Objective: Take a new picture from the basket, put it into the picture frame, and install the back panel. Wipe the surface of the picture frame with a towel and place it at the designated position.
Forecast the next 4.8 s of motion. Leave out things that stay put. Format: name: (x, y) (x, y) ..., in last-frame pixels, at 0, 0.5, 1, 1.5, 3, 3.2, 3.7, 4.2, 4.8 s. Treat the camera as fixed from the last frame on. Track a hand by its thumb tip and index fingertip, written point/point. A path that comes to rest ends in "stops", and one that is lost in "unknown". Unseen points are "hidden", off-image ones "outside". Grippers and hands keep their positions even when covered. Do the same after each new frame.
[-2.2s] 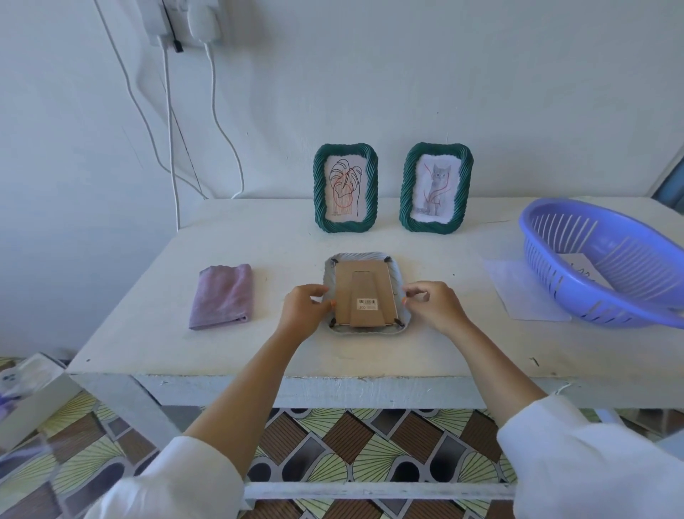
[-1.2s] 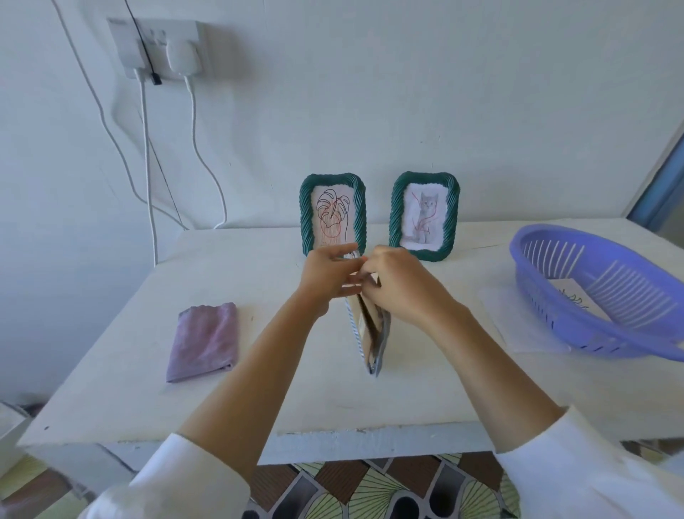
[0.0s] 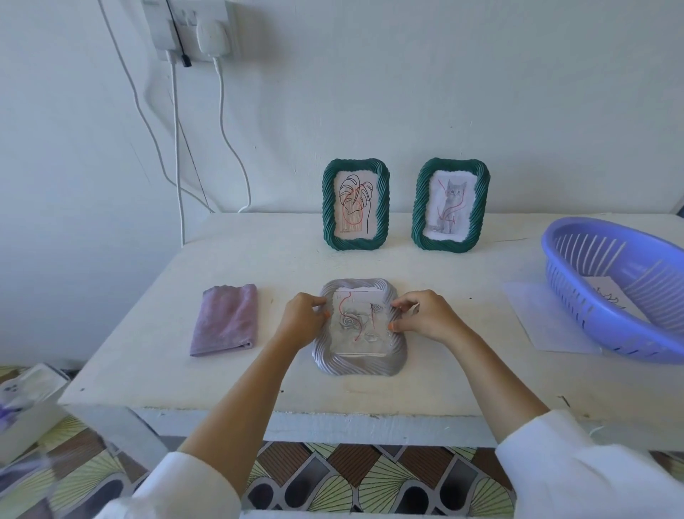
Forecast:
purple towel: (226, 319) (226, 319) (232, 309) (302, 269) (376, 306) (365, 300) (379, 305) (355, 319) (382, 290)
left hand: (325, 311)/(323, 299) (289, 293)/(284, 279) (249, 309)/(227, 290) (299, 272)/(304, 274) (322, 306)/(321, 287) (322, 307)/(321, 288) (323, 307)/(321, 287) (323, 310)/(321, 287) (346, 272)/(333, 254)
right hand: (389, 329)/(390, 305) (386, 319)/(387, 294) (390, 312)/(394, 290) (392, 299)/(394, 281) (386, 306)/(365, 297) (367, 299)/(348, 292) (387, 306)/(366, 297) (353, 329)/(329, 320) (382, 270)/(367, 271)

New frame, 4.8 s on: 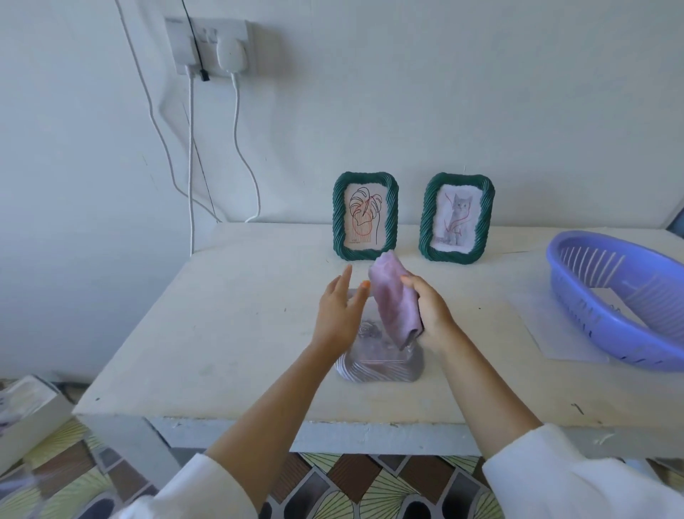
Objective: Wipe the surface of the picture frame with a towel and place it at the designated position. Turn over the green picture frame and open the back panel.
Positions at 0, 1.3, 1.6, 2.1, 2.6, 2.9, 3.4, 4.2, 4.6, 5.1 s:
gray picture frame: (376, 338) (379, 334) (359, 302) (288, 234) (267, 212) stops
purple towel: (394, 300) (240, 323) stops
left hand: (364, 282)/(348, 264) (349, 324)/(336, 321) (329, 299)/(315, 279) (258, 235)/(247, 213) (242, 214)/(232, 194) (246, 214)/(236, 191) (246, 227)/(236, 199) (286, 222)/(283, 202) (339, 226)/(328, 202) (338, 229)/(330, 203)
right hand: (398, 280)/(383, 281) (402, 325)/(399, 298) (385, 308)/(390, 268) (311, 244)/(303, 227) (288, 224)/(275, 209) (291, 218)/(277, 202) (290, 223)/(279, 206) (320, 232)/(314, 212) (397, 218)/(403, 197) (392, 224)/(396, 199)

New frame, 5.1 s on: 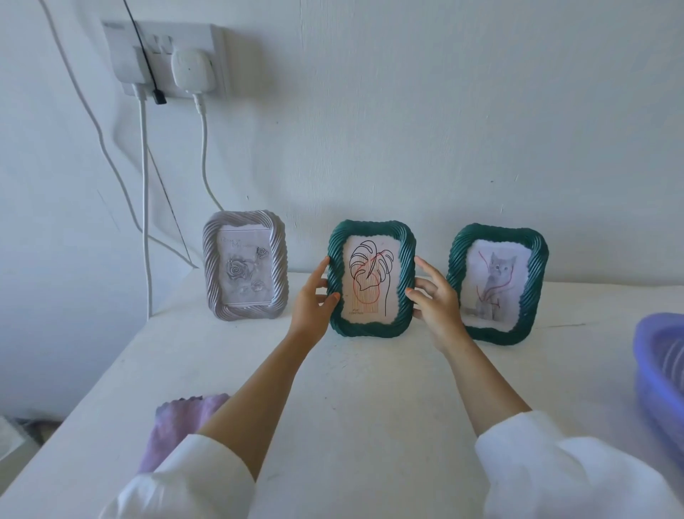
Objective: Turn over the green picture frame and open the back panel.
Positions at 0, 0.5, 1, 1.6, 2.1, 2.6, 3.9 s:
green picture frame: (371, 278) (387, 309) (397, 397) (444, 497) (396, 471) (393, 464) (393, 454)
brown cardboard back panel: hidden hidden hidden hidden (392, 464) (393, 461) (392, 450)
monstera leaf picture: (371, 278) (387, 309) (397, 398) hidden hidden hidden hidden
left hand: (334, 293)/(324, 258) (340, 324)/(334, 281) (337, 409)/(332, 347) (404, 395)/(388, 360) (322, 440)/(345, 435) (326, 422)/(341, 404) (352, 381)/(355, 381)
right hand: (406, 290)/(411, 257) (430, 324)/(435, 286) (458, 424)/(466, 369) (416, 443)/(409, 396) (419, 485)/(410, 440) (403, 507)/(403, 453) (426, 394)/(420, 391)

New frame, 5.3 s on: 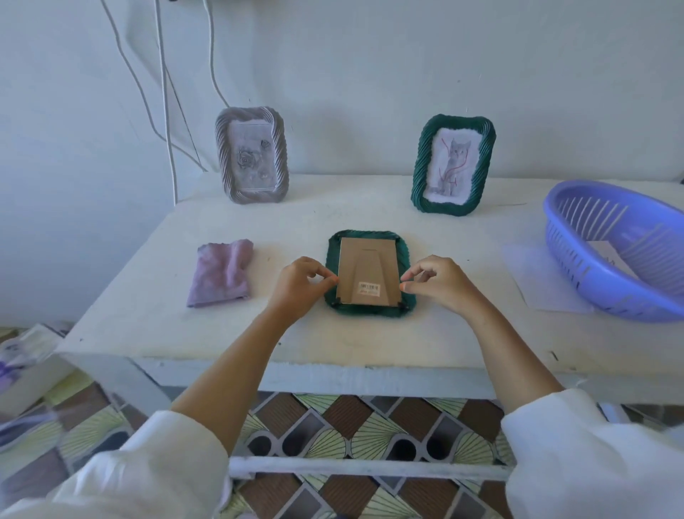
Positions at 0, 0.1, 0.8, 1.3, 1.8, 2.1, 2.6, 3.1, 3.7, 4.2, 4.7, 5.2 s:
left hand: (335, 279)/(335, 282) (337, 291)/(337, 294) (336, 300)/(337, 296) (336, 299)/(343, 299) (333, 300)/(342, 300) (330, 259)/(334, 258) (336, 262)/(337, 256) (337, 263)/(339, 258) (340, 262)/(339, 259) (340, 263)/(340, 259) (336, 254)/(340, 254) (341, 256)/(339, 252)
right hand: (399, 287)/(402, 284) (396, 300)/(399, 296) (400, 307)/(395, 304) (401, 307)/(393, 308) (400, 307)/(393, 306) (404, 268)/(400, 258) (398, 268)/(396, 262) (398, 265)/(393, 263) (399, 263)/(411, 279) (399, 262)/(411, 278) (399, 261)/(396, 265) (395, 270)/(394, 254)

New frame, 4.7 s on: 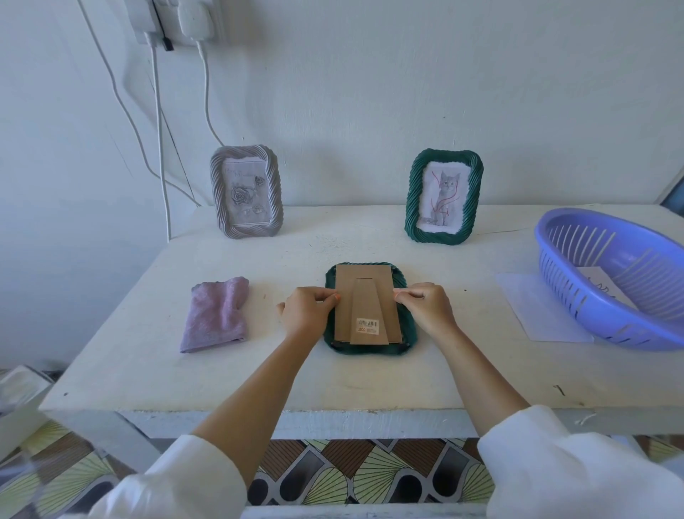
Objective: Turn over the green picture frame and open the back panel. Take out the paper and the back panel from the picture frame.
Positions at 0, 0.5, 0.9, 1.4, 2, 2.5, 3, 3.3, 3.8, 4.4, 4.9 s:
brown cardboard back panel: (367, 304) (365, 301) (348, 293) (285, 296) (287, 307) stops
monstera leaf picture: hidden hidden (368, 309) (368, 309) (368, 309) (368, 309) (369, 303) (369, 303) (369, 302) (457, 271) (550, 302)
purple plastic basket: (613, 278) (613, 278) (613, 278) (613, 278) (613, 278) (613, 278) (613, 278) (613, 278) (613, 278) (646, 283) (640, 279)
left hand: (333, 290)/(337, 289) (338, 291)/(336, 287) (320, 287)/(319, 276) (258, 289)/(258, 279) (259, 292)/(265, 287) (342, 295)/(340, 301) (340, 297)/(343, 305) (342, 297)/(346, 300) (342, 288)/(340, 283) (415, 263)/(421, 260) (499, 299)/(517, 299)
right hand: (397, 295)/(394, 298) (393, 304)/(391, 287) (391, 303)/(388, 291) (392, 304)/(389, 292) (394, 305)/(390, 293) (383, 301)/(395, 296) (384, 301)/(392, 298) (383, 300)/(392, 296) (384, 298)/(393, 290) (526, 245)/(521, 230) (570, 277)/(558, 247)

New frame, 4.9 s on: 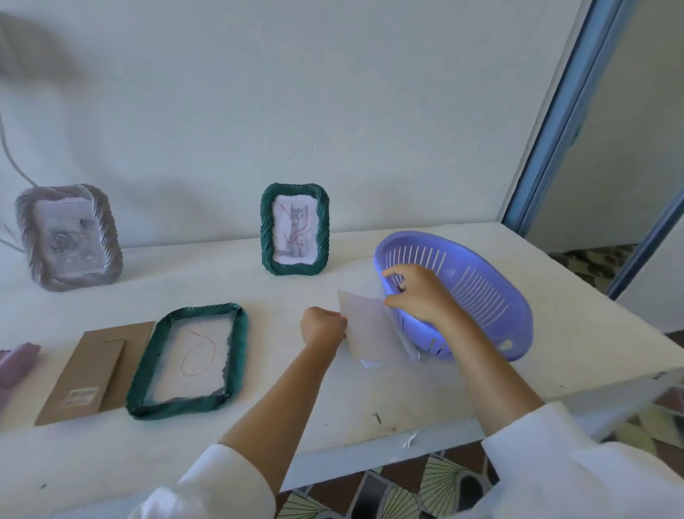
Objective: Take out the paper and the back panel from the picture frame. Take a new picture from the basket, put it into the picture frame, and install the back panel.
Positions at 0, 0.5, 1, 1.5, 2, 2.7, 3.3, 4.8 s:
monstera leaf picture: (372, 329) (381, 332) (383, 342) stops
potted plant picture: (427, 307) (427, 307) (427, 307) (429, 314) (432, 315) (281, 311) (190, 342) (198, 356)
left hand: (338, 328)/(347, 328) (356, 323)/(352, 328) (363, 280)/(360, 279) (394, 285)/(377, 269) (394, 284)/(376, 268) (274, 273)/(281, 275) (162, 332)/(168, 327) (155, 358)/(152, 364)
right hand: (387, 301)/(381, 273) (381, 310)/(377, 280) (397, 281)/(400, 269) (436, 328)/(448, 312) (449, 318)/(460, 310) (270, 280)/(275, 291) (219, 344)/(224, 323) (233, 344)/(234, 331)

